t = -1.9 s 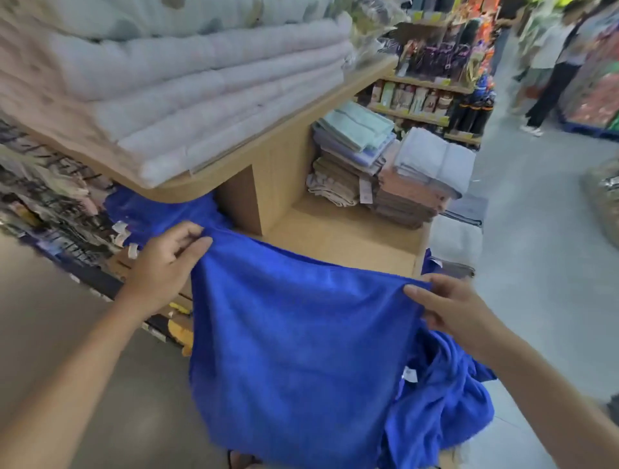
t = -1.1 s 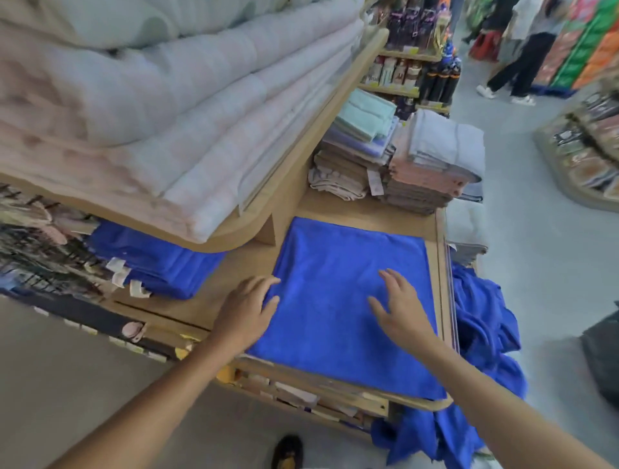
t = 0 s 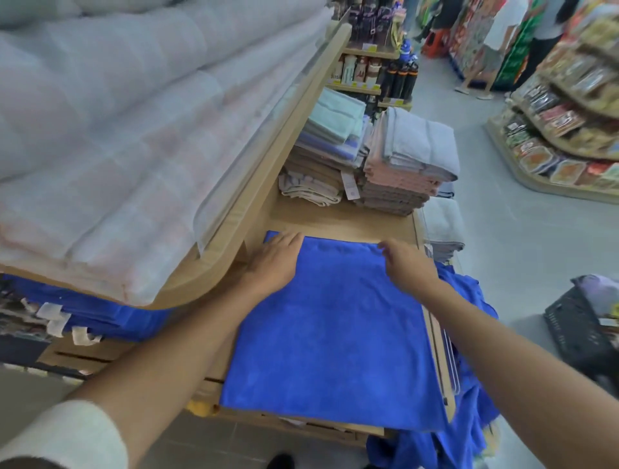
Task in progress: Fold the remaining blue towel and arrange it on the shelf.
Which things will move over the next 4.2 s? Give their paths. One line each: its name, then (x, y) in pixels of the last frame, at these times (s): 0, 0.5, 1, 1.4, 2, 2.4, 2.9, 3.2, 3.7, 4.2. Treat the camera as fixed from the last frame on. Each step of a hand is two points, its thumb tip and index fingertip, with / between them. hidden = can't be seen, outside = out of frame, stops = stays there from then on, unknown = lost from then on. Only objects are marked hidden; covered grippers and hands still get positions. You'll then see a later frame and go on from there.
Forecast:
blue towel: (337, 329) (336, 326) (346, 309) (338, 368) (334, 348) (329, 344) (337, 306) (342, 306) (350, 301) (320, 310)
left hand: (284, 252)/(299, 229) (277, 231)/(279, 229) (276, 208)/(277, 207) (237, 309)/(248, 303) (316, 331)/(314, 303) (308, 339)/(302, 299) (331, 309)/(324, 274) (334, 311)/(326, 275) (353, 314)/(342, 279) (264, 294)/(277, 282)
right hand: (394, 257)/(383, 246) (401, 250)/(396, 247) (431, 235)/(426, 232) (460, 366)/(457, 359) (350, 343)/(364, 312) (366, 349)/(391, 312) (389, 307)/(427, 286) (386, 304)/(412, 291) (393, 254)/(397, 255) (318, 261)/(329, 260)

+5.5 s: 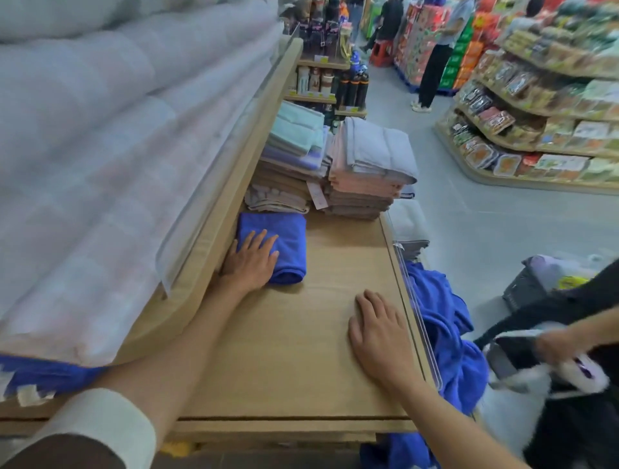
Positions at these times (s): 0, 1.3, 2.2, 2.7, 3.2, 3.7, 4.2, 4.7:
blue towel: hidden (456, 340) (375, 308) (314, 313) (339, 321) (386, 342) (305, 357) (297, 352)
left hand: (274, 250)/(272, 234) (386, 306)/(380, 280) (353, 287)/(360, 287) (285, 356)/(321, 364) (301, 302)/(298, 308) (254, 240)/(273, 246) (243, 351)/(237, 351) (283, 304)/(281, 301)
right hand: (355, 316)/(361, 293) (438, 298)/(463, 308) (316, 202)/(312, 222) (289, 435)/(292, 400) (348, 404)/(338, 415) (463, 350)/(439, 337) (349, 330)/(343, 335) (335, 367)/(335, 363)

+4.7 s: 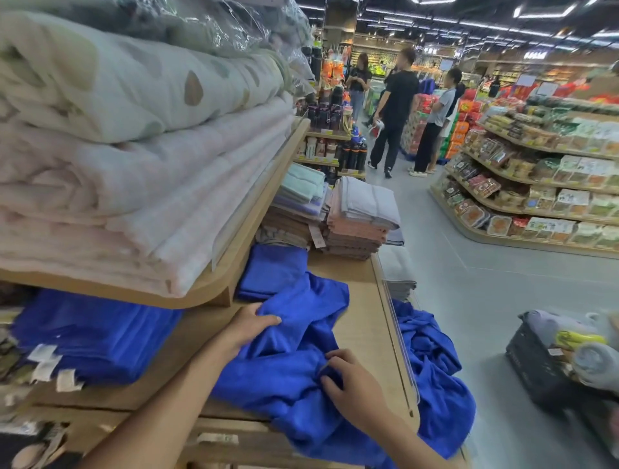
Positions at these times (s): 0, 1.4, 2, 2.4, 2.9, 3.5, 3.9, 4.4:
blue towel: (290, 363) (289, 371) (304, 364) (355, 349) (478, 399) (618, 458) (574, 412) (527, 389)
left hand: (281, 321)/(279, 319) (283, 316)/(277, 316) (311, 252)/(321, 254) (370, 243)/(391, 244) (511, 228)/(521, 238) outside outside (489, 80)/(465, 154)
right hand: (323, 377)/(324, 376) (324, 380)/(315, 376) (356, 315)/(342, 317) (379, 248)/(387, 246) (519, 244)/(533, 264) outside/(592, 347) outside outside

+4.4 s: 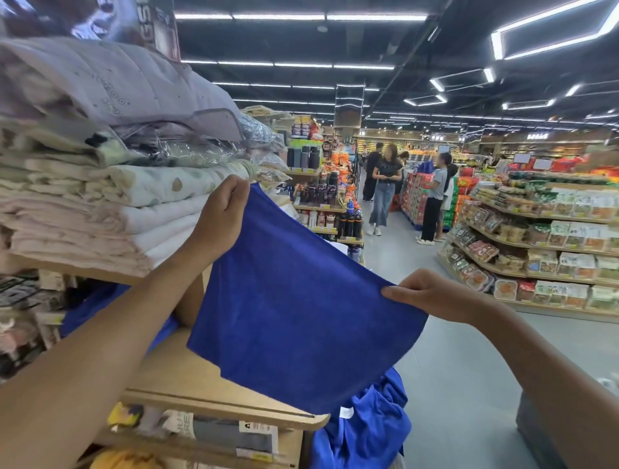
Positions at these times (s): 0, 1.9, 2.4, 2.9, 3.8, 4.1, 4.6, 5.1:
blue towel: (295, 309) (249, 346) (251, 338) (243, 361) (260, 361) (270, 356) (236, 359) (241, 363)
right hand: (379, 290)/(398, 316) (316, 278)/(314, 280) (311, 296)/(310, 297) (304, 376)/(300, 374) (300, 343)/(307, 341) (300, 325)/(306, 320) (217, 323)/(227, 324) (247, 341)/(259, 355)

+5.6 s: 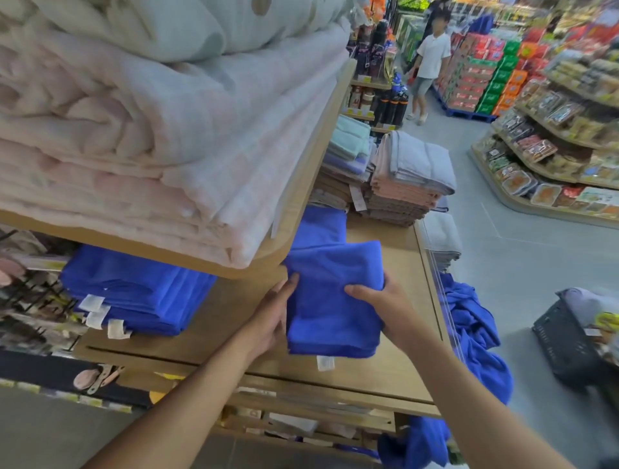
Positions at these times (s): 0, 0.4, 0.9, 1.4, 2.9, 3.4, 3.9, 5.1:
blue towel: (334, 298) (336, 221) (318, 225) stops
blue towel: hidden hidden hidden (474, 349) (555, 307) (571, 251) (380, 309) (404, 300)
left hand: (303, 274)/(312, 272) (306, 228)/(305, 223) (296, 241)/(298, 247) (374, 305)/(375, 295) (492, 332)/(479, 298) (494, 294)/(489, 275) (356, 330)/(375, 345) (422, 279)/(424, 280)
right hand: (344, 289)/(351, 273) (348, 210)/(350, 204) (337, 236)/(345, 225) (429, 263)/(424, 257) (563, 254)/(555, 266) outside (353, 277)/(355, 270) (443, 371)/(440, 374)

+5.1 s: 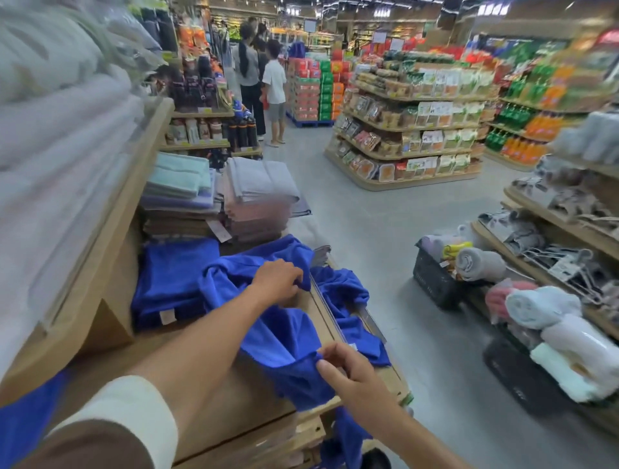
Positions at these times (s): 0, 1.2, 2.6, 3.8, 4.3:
blue towel: (271, 314) (280, 320) (272, 306) (303, 396) (242, 455)
left hand: (294, 283)/(298, 283) (297, 192)/(292, 186) (267, 134)/(269, 141) (171, 291)/(179, 296) (88, 396)/(100, 383)
right hand: (318, 363)/(315, 368) (288, 172)/(293, 193) (306, 249)/(304, 256) (406, 287)/(403, 281) (364, 347)/(361, 340)

